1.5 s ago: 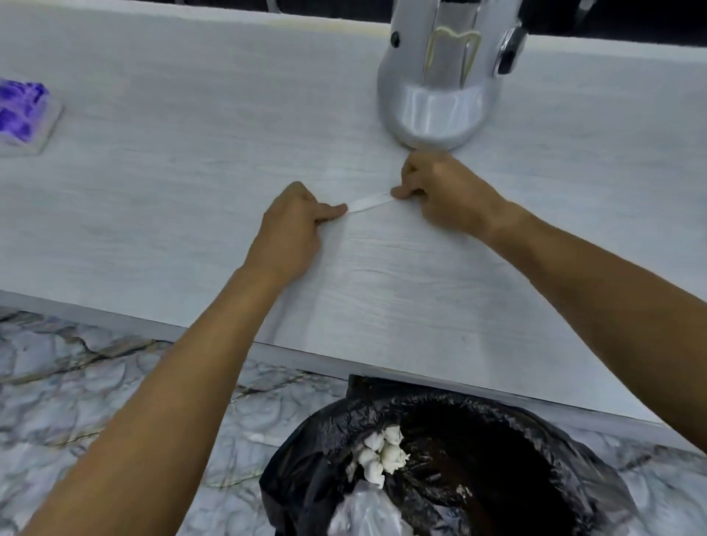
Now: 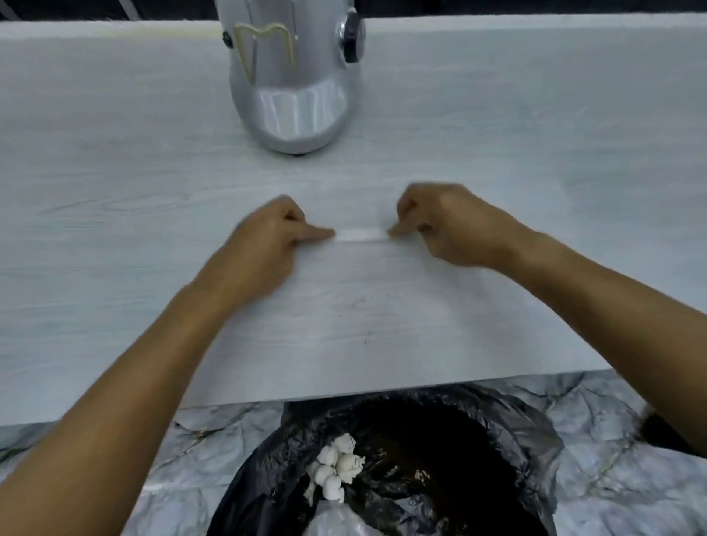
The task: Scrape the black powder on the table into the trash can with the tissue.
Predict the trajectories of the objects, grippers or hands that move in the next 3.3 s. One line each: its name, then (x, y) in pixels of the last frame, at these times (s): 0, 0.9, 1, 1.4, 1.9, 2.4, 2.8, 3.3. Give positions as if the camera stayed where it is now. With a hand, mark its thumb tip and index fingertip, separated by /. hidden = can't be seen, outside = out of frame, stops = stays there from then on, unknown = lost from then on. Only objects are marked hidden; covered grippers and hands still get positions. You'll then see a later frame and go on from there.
folded white tissue: (361, 234) (273, 276) (256, 296) (447, 299) (490, 529) (564, 248) (528, 302) (461, 471)
left hand: (294, 237)/(326, 225) (207, 321)/(233, 291) (206, 354)/(221, 319) (385, 345)/(414, 306) outside/(453, 531) (483, 254)/(521, 237) (457, 285)/(492, 279) (395, 470)/(426, 453)
right hand: (420, 220)/(393, 228) (332, 240)/(301, 249) (309, 266)/(293, 272) (482, 276)/(482, 284) outside/(524, 524) (643, 258)/(603, 244) (592, 330)/(566, 314) (518, 478)/(494, 463)

